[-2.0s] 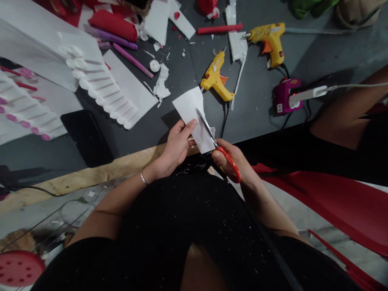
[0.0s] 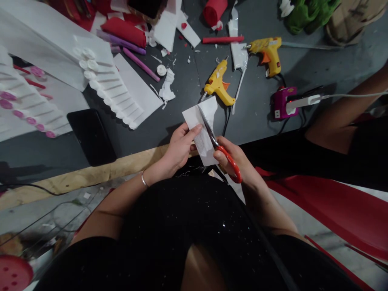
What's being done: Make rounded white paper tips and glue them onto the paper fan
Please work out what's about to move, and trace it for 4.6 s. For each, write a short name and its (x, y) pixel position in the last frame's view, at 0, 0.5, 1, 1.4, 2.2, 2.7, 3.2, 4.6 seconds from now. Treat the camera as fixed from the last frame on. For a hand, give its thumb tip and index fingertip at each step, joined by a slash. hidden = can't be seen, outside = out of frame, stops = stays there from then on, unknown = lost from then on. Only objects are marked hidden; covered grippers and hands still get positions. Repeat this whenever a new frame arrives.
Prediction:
scissors with red and yellow handles: (216, 145) (211, 140) (208, 121) (236, 67) (241, 102) (246, 103) stops
white paper strip: (199, 135) (193, 131) (186, 119) (159, 112) (153, 135) (165, 141) (165, 137) (167, 136)
white rectangular paper piece: (210, 112) (199, 107) (186, 123) stops
left hand: (203, 122)/(201, 126) (196, 118)/(196, 120) (187, 109)/(186, 113) (157, 98)/(156, 102) (152, 134)/(147, 129) (154, 143)/(149, 141) (149, 146)/(153, 144) (147, 140)/(142, 148)
right hand: (213, 152)/(213, 152) (203, 147)/(209, 147) (196, 128)/(202, 128) (226, 84)/(236, 67) (241, 110)/(242, 98) (173, 144)/(177, 144) (181, 136)/(177, 137) (186, 129)/(190, 133)

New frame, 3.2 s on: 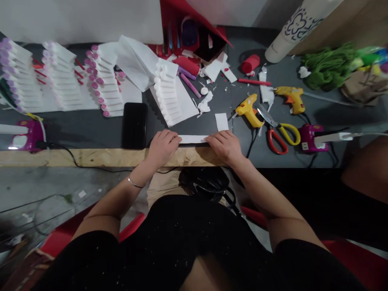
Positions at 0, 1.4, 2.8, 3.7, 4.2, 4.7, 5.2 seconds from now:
left hand: (176, 142)/(179, 143) (176, 138)/(169, 143) (183, 141)/(181, 143) (180, 141)/(174, 142) (181, 140)/(173, 141) (175, 141)/(179, 144) (185, 139)/(179, 146)
right hand: (208, 141)/(202, 142) (212, 138)/(215, 142) (210, 140)/(207, 142) (208, 139)/(208, 140) (206, 138)/(212, 138) (210, 138)/(208, 142) (210, 136)/(208, 144)

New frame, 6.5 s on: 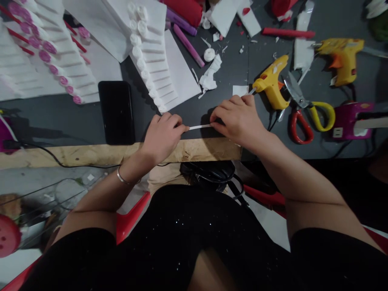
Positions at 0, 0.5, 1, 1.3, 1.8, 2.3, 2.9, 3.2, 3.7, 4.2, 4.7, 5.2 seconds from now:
white paper strip: (199, 127) (200, 127) (208, 116) (225, 83) (228, 43) (222, 58) (221, 65) (210, 92) (206, 96) (206, 97) (236, 55) (241, 49)
left hand: (181, 130)/(185, 132) (189, 128)/(189, 128) (197, 123)/(194, 125) (205, 103)/(206, 97) (224, 68)/(210, 70) (219, 74)/(207, 74) (215, 69)/(207, 83) (212, 57)/(211, 60) (195, 59)/(202, 63) (194, 37)/(193, 56) (228, 68)/(220, 86) (222, 80)/(220, 90)
right hand: (212, 121)/(213, 122) (212, 123)/(212, 125) (223, 110)/(220, 113) (255, 56)/(248, 63) (209, 58)/(202, 65) (283, 8)/(245, 28) (225, 60)/(214, 74) (209, 86)/(205, 97) (198, 93)/(201, 101) (197, 93)/(203, 100) (239, 48)/(225, 66) (235, 51)/(227, 67)

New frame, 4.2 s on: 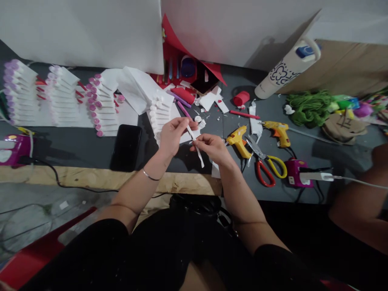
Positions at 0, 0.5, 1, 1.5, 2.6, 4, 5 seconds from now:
white paper strip: (196, 145) (214, 126) (217, 124) (222, 122) (228, 121) (232, 120) (207, 130)
left hand: (190, 116)/(189, 122) (210, 132)/(206, 140) (206, 137)/(205, 142) (210, 137)/(205, 133) (209, 141)/(208, 144) (214, 146)/(210, 148) (211, 145)/(210, 148)
right hand: (190, 143)/(194, 146) (214, 125)/(209, 130) (213, 125)/(210, 130) (216, 126)/(212, 130) (223, 122)/(219, 125) (230, 121)/(222, 124) (201, 132)/(204, 135)

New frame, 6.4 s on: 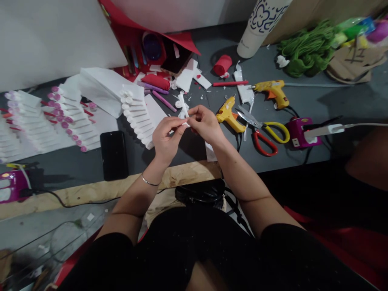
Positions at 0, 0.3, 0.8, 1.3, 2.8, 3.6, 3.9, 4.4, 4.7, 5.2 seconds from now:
white paper strip: (186, 117) (179, 121) (175, 119) (177, 118) (180, 122) (180, 119) stops
left hand: (188, 126)/(188, 123) (176, 117)/(176, 114) (168, 113)/(168, 114) (171, 113)/(169, 115) (178, 123)/(179, 122) (180, 121)/(181, 117) (177, 119)/(179, 118) (177, 120)/(179, 118) (178, 121)/(180, 117) (180, 119)/(180, 119)
right hand: (180, 118)/(188, 116) (183, 121)/(181, 124) (178, 125)/(183, 130) (183, 123)/(182, 125) (177, 121)/(179, 126) (178, 121)/(176, 125) (177, 119)/(180, 126) (177, 123)/(177, 126) (180, 123)/(178, 125) (181, 121)/(178, 122)

